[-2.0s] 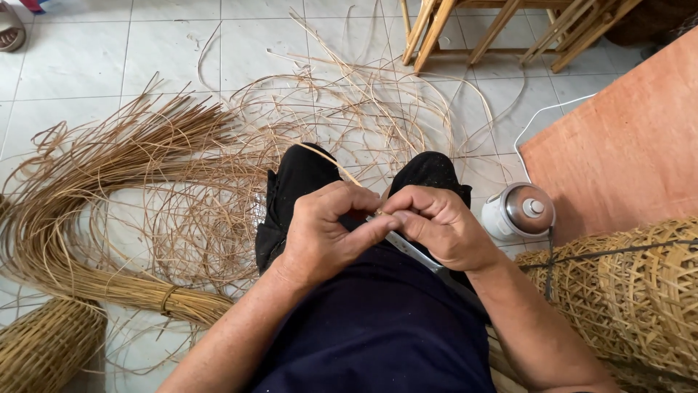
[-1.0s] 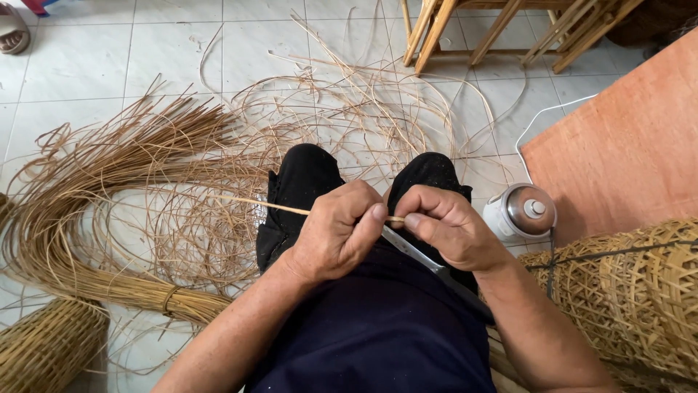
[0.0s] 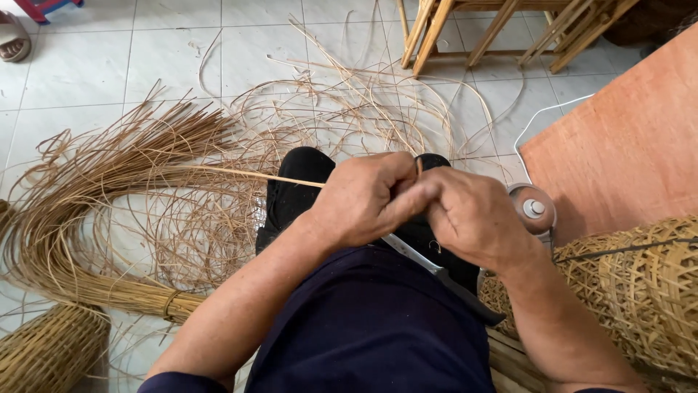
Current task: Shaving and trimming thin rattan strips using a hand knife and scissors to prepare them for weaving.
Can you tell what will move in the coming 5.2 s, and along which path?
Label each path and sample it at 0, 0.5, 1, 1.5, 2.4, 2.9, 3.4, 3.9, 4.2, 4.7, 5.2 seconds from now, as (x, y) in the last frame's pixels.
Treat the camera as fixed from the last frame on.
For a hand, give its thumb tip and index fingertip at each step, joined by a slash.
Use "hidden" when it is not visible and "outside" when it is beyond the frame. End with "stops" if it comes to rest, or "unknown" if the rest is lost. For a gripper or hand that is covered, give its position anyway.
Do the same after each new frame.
thin rattan strip: (409, 188) (388, 179) (405, 190) (388, 185) (368, 197) (385, 194) (375, 200) (369, 198) (387, 193) (379, 185) (389, 131)
left hand: (427, 189)/(400, 192) (363, 119)/(380, 150) (395, 187)/(385, 192) (383, 146)/(383, 170) (319, 156)/(328, 180) (408, 197)/(384, 187) (355, 161)/(359, 179) (355, 156)/(354, 168) (422, 203)/(398, 182) (303, 158)/(305, 179) (362, 117)/(336, 130)
right hand: (423, 189)/(418, 197) (431, 183)/(424, 195) (436, 188)/(434, 202) (404, 199)/(398, 203) (434, 205)/(429, 213) (404, 195)/(398, 200) (411, 200)/(408, 207) (396, 206)/(399, 198) (396, 200)/(410, 207) (445, 190)/(441, 204) (439, 172)/(436, 169)

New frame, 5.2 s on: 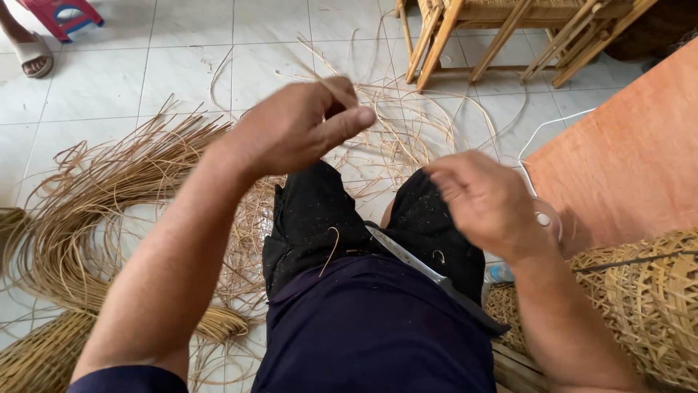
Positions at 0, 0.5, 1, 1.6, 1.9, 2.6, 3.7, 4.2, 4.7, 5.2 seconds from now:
thin rattan strip: (393, 136) (404, 85) (430, 177) (404, 215) (395, 213) (383, 216) (371, 207) (365, 208) (362, 210) (361, 205)
left hand: (366, 123)/(342, 135) (164, 27)/(161, 23) (265, 129)/(262, 124) (390, 214)/(393, 216) (413, 218)/(396, 212) (371, 194)/(369, 209) (367, 192)/(367, 206) (297, 189)/(297, 208) (308, 192)/(300, 206) (351, 197)/(333, 185)
right hand: (440, 176)/(438, 174) (593, 151)/(580, 154) (456, 182)/(452, 197) (417, 223)/(403, 227) (403, 224)/(391, 229) (395, 220)/(383, 225) (379, 213)/(385, 223) (420, 200)/(424, 217) (396, 210)/(407, 149) (368, 212)/(375, 222)

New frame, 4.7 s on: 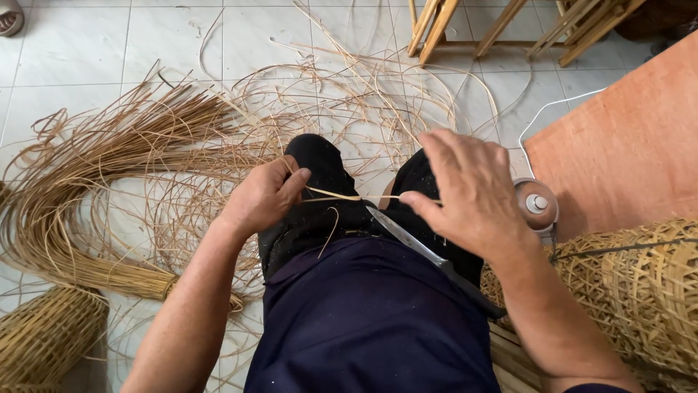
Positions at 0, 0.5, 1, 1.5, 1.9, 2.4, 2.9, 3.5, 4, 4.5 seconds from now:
thin rattan strip: (363, 198) (363, 193) (367, 204) (362, 220) (363, 206) (354, 218) (353, 219) (354, 214) (357, 220) (354, 212)
left hand: (307, 178)/(298, 193) (354, 185)/(334, 171) (321, 182)/(317, 188) (326, 191)/(319, 201) (365, 200)/(363, 208) (335, 181)/(342, 202) (309, 180)/(316, 196) (342, 187)/(349, 200) (314, 176)/(320, 192) (340, 185)/(350, 200)
right hand: (400, 199)/(414, 135) (371, 200)/(377, 211) (389, 199)/(379, 218) (375, 220)/(378, 229) (370, 216)/(374, 232) (372, 218)/(366, 235) (369, 230)/(368, 215) (363, 213)/(383, 231) (381, 229)/(381, 212) (364, 212)/(377, 228)

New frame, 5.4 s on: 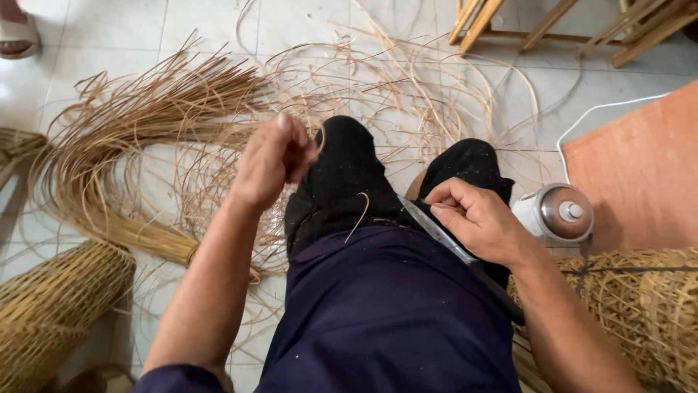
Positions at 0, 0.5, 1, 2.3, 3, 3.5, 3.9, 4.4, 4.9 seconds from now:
thin rattan strip: (420, 202) (413, 207) (407, 214) (476, 190) (485, 166) (517, 127) (615, 79) outside (485, 46)
right hand: (437, 210)/(431, 207) (443, 226)/(435, 223) (426, 228)/(412, 227) (492, 200)/(481, 203) (579, 210)/(568, 217) (579, 181)/(570, 168) (680, 166)/(683, 151) (501, 180)/(491, 155) (526, 137)/(556, 55)

